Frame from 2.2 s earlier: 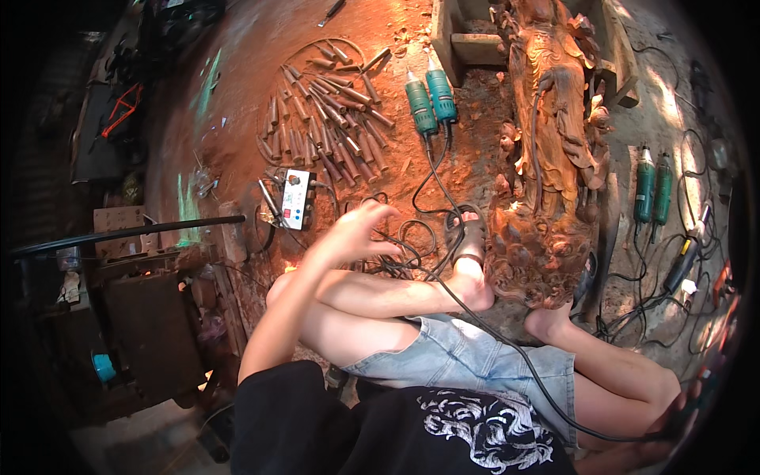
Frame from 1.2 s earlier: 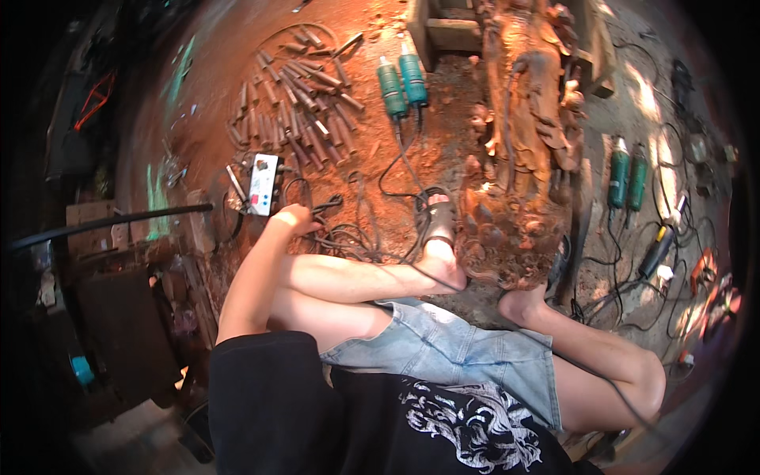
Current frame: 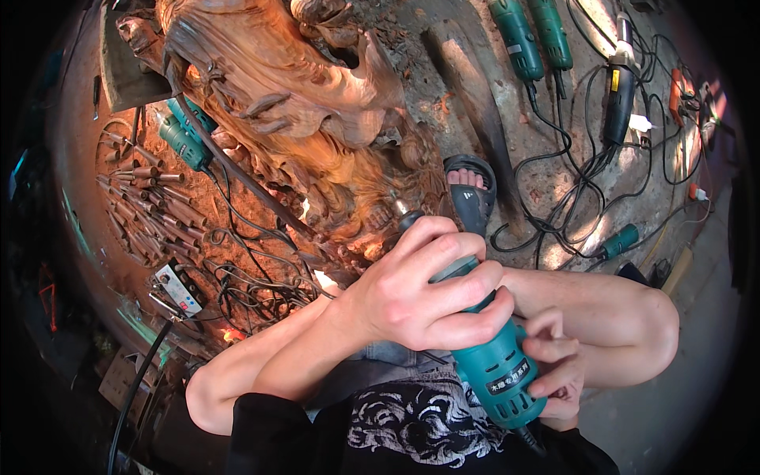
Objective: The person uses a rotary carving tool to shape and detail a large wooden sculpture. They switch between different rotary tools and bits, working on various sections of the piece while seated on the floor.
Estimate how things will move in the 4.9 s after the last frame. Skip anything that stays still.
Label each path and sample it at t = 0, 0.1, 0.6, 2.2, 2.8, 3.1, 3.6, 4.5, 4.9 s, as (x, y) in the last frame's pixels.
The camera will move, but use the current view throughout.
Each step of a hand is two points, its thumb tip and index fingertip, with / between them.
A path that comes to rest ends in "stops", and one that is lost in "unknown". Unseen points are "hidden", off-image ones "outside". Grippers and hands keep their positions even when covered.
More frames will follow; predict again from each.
teal rotary carving tool: (481, 338) (473, 330) (465, 299) (485, 301) (489, 302) (485, 312) (481, 296) (493, 313) (489, 309)
left hand: (473, 304)/(492, 295) (470, 298)/(488, 289) (454, 270)/(472, 245) (469, 281)/(482, 257) (473, 284)/(483, 263) (477, 286)/(486, 267) (467, 270)/(479, 252) (478, 287)/(485, 266) (476, 284)/(482, 263)
right hand: (519, 424)/(529, 385) (484, 415)/(510, 376) (450, 372)/(494, 345) (473, 377)/(525, 343) (469, 387)/(530, 322) (471, 392)/(545, 326) (458, 385)/(526, 328) (475, 397)/(534, 344) (477, 394)/(525, 343)

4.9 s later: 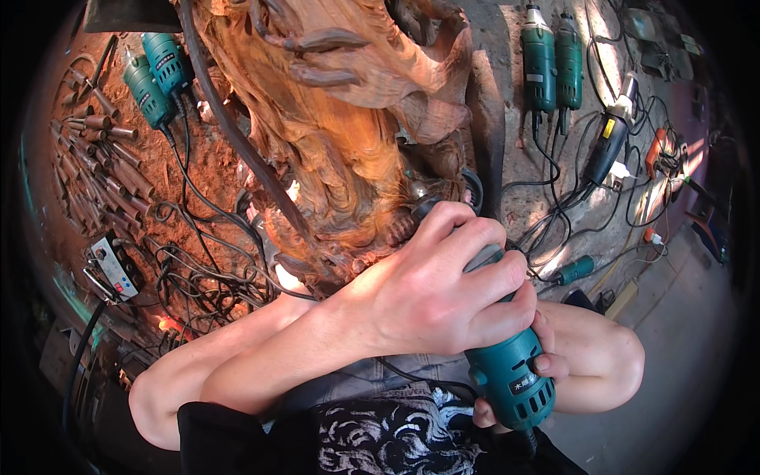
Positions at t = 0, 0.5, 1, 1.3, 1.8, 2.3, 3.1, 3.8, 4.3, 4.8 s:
left hand: (493, 309)/(510, 291) (489, 316)/(509, 299) (492, 310)/(508, 293) (490, 312)/(509, 296) (481, 304)/(504, 289) (476, 303)/(504, 288) (473, 305)/(509, 279) (476, 308)/(504, 284) (485, 314)/(504, 292) (487, 316)/(505, 297)
right hand: (463, 412)/(535, 369) (473, 415)/(542, 369) (481, 408)/(544, 356) (486, 407)/(547, 351) (491, 405)/(518, 326) (514, 369)/(466, 287) (505, 382)/(472, 301) (496, 406)/(525, 340) (498, 410)/(507, 338) (506, 383)/(461, 315)

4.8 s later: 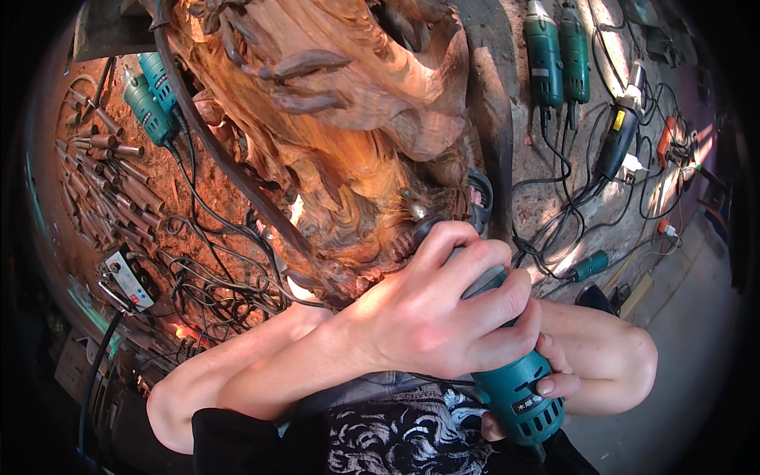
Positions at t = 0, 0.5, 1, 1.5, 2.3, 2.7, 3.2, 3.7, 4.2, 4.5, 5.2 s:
teal rotary carving tool: (505, 354) (500, 348) (503, 356) (512, 355) (568, 350) (554, 319) (547, 322) (551, 321) (568, 353) (556, 418) hidden
left hand: (495, 326)/(512, 308) (491, 314)/(510, 304) (509, 328)/(511, 314) (505, 326)/(515, 315) (549, 318)/(567, 308) (524, 280)/(543, 261) (518, 287)/(539, 264) (520, 288)/(541, 260) (545, 323)/(570, 303) (552, 410)/(570, 409) unknown
right hand: (509, 397)/(467, 329) (498, 394)/(457, 341) (534, 399)/(523, 318) (458, 425)/(542, 386) (545, 419)/(611, 361) (540, 392)/(584, 328) (538, 397)/(582, 332) (540, 404)/(588, 324) (572, 416)/(614, 381) (573, 431)/(592, 412) (396, 471)/(378, 463)

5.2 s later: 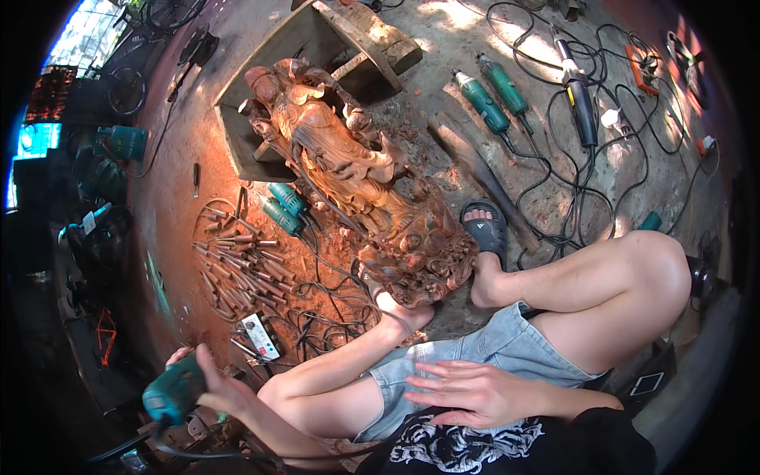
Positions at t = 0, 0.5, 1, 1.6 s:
teal rotary carving tool: (178, 387) (133, 407) (213, 320) (280, 245)
large carved wooden statue: (354, 178) (354, 178) (357, 170) (374, 159)
left hand: (196, 350)/(179, 357) (142, 374)/(128, 374) (206, 316)/(204, 306) (267, 234)/(271, 227)
right hand: (437, 425)/(410, 394) (644, 225)/(628, 172) (487, 254)/(484, 231) (503, 243)/(503, 239)

